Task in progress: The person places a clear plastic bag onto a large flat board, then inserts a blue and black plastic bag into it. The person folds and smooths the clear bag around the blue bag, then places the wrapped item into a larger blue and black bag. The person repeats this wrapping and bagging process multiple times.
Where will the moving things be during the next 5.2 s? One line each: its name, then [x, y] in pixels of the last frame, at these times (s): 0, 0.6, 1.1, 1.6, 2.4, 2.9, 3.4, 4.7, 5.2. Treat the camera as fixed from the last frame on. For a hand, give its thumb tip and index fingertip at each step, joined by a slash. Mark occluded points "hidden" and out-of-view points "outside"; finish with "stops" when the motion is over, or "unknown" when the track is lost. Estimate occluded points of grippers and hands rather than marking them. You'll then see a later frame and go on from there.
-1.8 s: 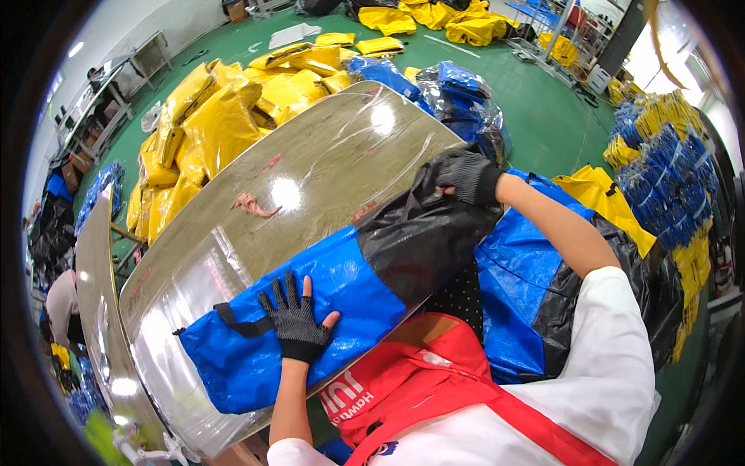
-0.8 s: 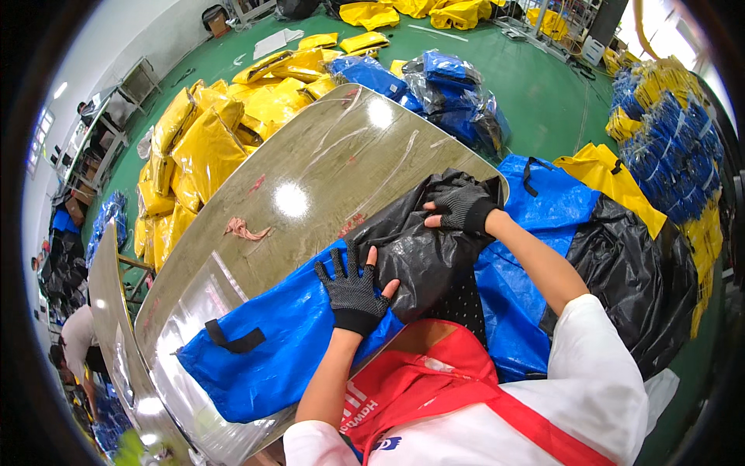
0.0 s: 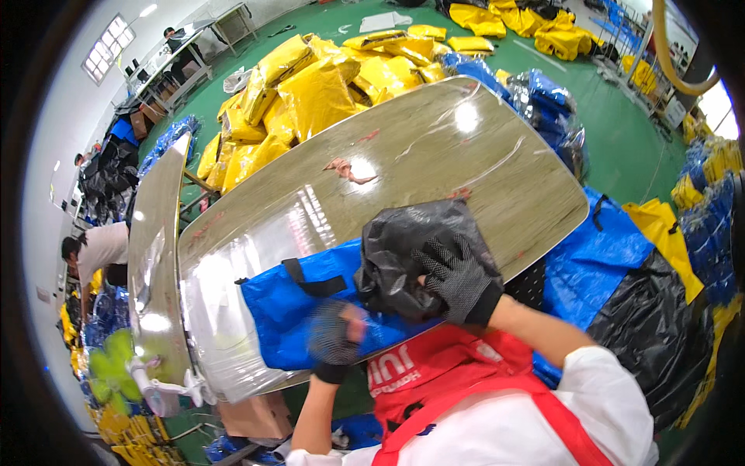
blue and black woven bag: [367, 285] [372, 285] [365, 293] [374, 293] [434, 266] [452, 300] [466, 210] [462, 288] [437, 311]
clear plastic bag: hidden hidden hidden hidden hidden [265, 287] [265, 287] [322, 263] [332, 267]
left hand: [367, 328]/[361, 306] [275, 316]/[252, 316] [267, 326]/[273, 318] [306, 314]/[313, 289] [458, 235]/[448, 210] [446, 234]/[453, 218] [384, 192]/[370, 193] [363, 302]/[358, 276] [344, 288]/[349, 268]
right hand: [434, 305]/[419, 278] [375, 317]/[377, 282] [360, 296]/[349, 278] [370, 297]/[365, 278] [479, 310]/[479, 291] [506, 291]/[502, 267] [511, 236]/[508, 212] [521, 291]/[509, 262] [493, 317]/[483, 281]

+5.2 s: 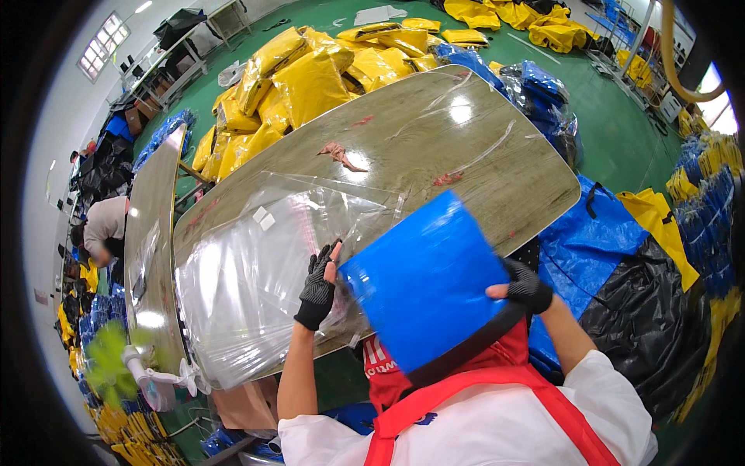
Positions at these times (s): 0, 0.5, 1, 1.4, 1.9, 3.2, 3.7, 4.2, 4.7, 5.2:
blue and black woven bag: [431, 289] [385, 333] [388, 329] [392, 322] [390, 324] [440, 225] [455, 217] [457, 193] [440, 317] [446, 245]
clear plastic bag: [326, 245] [322, 238] [356, 231] [366, 222] [367, 242] [433, 212] [443, 192] [442, 158] [427, 293] [450, 237]
left hand: [338, 266]/[343, 247] [363, 321]/[348, 291] [357, 328]/[341, 301] [359, 328]/[345, 301] [325, 324]/[322, 306] [455, 328]/[443, 322] [541, 286]/[548, 230] [410, 277]/[409, 246] [409, 364]/[399, 342] [445, 350]/[431, 334]
right hand: [487, 294]/[477, 261] [391, 247]/[398, 250] [436, 276]/[441, 279] [453, 267]/[448, 263] [429, 301]/[429, 272] [500, 265]/[511, 217] [500, 263]/[507, 224] [532, 252]/[531, 212] [500, 339]/[485, 329] [509, 274]/[510, 247]

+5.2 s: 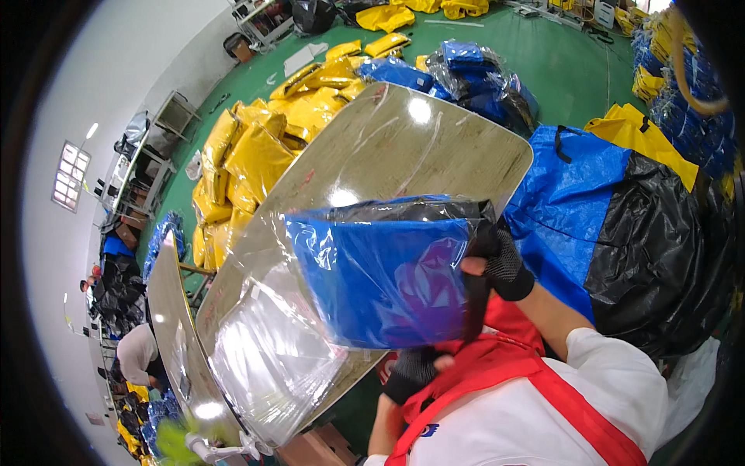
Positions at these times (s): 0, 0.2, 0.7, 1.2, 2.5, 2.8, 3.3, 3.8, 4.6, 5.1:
blue and black woven bag: [390, 274] [400, 276] [392, 228] [351, 231] [452, 313] [440, 319] [442, 334] [415, 341] [475, 71] [475, 71]
clear plastic bag: [378, 271] [394, 276] [392, 232] [351, 231] [432, 286] [421, 296] [438, 326] [408, 331] [475, 71] [475, 71]
blue and black woven bag: [605, 221] [605, 221] [605, 221] [605, 221] [605, 221] [605, 221] [605, 221] [605, 221] [601, 232] [607, 243]
left hand: [440, 359]/[426, 348] [406, 322]/[363, 269] [343, 243]/[298, 194] [210, 298]/[220, 266] [282, 258]/[297, 247] [275, 271]/[286, 260] [342, 362]/[353, 340] [367, 312]/[365, 296] [406, 274]/[413, 268] [528, 277]/[516, 227]
right hand: [458, 278]/[456, 250] [450, 294]/[442, 246] [476, 187]/[459, 180] [440, 154]/[420, 139] [405, 71]/[408, 75] [387, 170]/[384, 168] [471, 251]/[449, 245] [506, 240]/[520, 216] [482, 269]/[488, 262] [640, 186]/[642, 182]

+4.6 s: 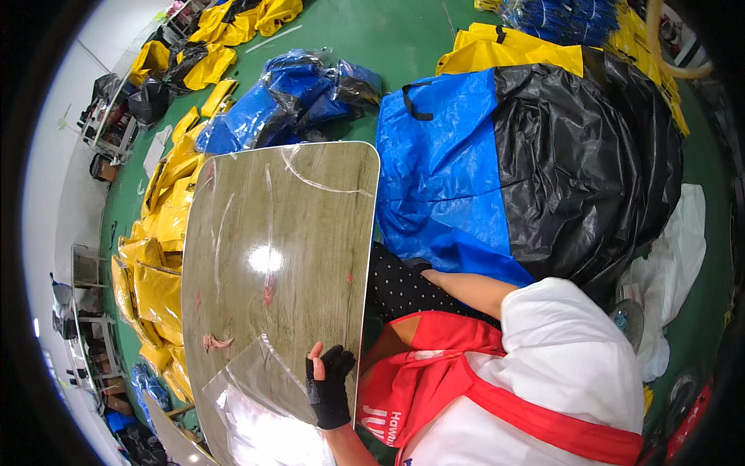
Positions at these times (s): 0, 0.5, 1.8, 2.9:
blue and black woven bag: [501, 175] [510, 194] [293, 386] [240, 336]
left hand: [314, 360]/[322, 342] [428, 308]/[381, 272] outside [182, 386]/[183, 379]
right hand: [402, 275]/[405, 264] [520, 120]/[520, 113] [411, 166]/[422, 134] [269, 254]/[244, 226]

